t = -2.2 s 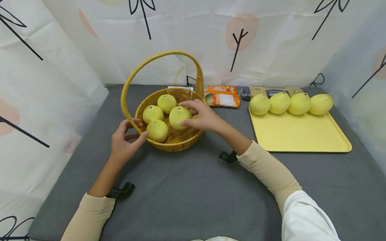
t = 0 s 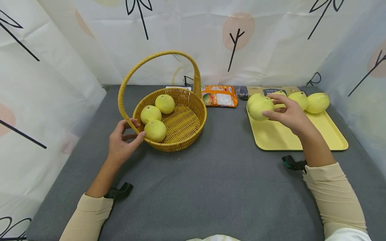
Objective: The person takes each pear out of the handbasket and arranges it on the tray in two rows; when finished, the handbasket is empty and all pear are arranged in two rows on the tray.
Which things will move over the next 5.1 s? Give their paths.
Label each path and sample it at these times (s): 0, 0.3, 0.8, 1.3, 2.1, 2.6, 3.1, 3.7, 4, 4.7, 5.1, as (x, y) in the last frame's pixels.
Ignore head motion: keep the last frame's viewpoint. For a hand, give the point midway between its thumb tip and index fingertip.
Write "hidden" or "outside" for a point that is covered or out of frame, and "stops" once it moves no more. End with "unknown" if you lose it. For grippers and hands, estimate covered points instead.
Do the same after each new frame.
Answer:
yellow-green pear: (261, 108) (264, 113) (262, 118) stops
right hand: (265, 104) (267, 107) (265, 113) (263, 109) (207, 105) (168, 122) (155, 129) (155, 128) (154, 127) (155, 123) (156, 124)

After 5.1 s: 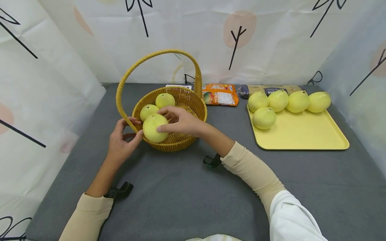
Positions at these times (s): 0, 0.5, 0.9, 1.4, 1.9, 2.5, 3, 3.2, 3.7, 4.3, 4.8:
yellow-green pear: (156, 128) (172, 130) (196, 126) (266, 99) (293, 103) (286, 118) stops
right hand: (156, 123) (173, 124) (198, 118) (271, 94) (298, 98) (291, 112) (291, 102) (287, 97) (243, 95) (173, 107) (146, 112)

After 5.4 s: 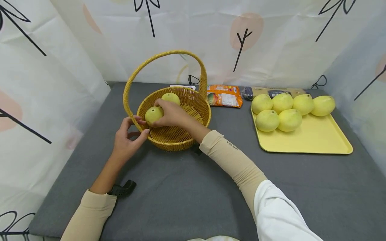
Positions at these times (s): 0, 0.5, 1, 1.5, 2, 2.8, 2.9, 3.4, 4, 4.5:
yellow-green pear: (154, 116) (155, 117) (159, 120) (175, 120) (220, 108) (309, 93) (316, 96) (315, 116) (314, 120) (314, 120)
right hand: (151, 116) (152, 116) (156, 119) (173, 117) (220, 105) (312, 88) (319, 91) (319, 111) (320, 104) (252, 90)

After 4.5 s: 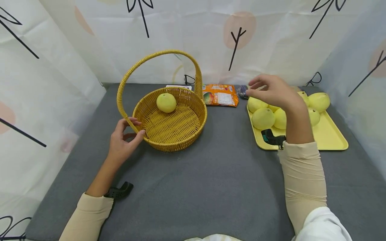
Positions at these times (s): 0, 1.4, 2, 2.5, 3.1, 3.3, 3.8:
yellow-green pear: (166, 102) (166, 102) (167, 102) (170, 105) (213, 99) (251, 86) (343, 96)
right hand: (247, 88) (163, 100) (164, 100) (169, 104) (217, 100) (254, 87) (351, 86)

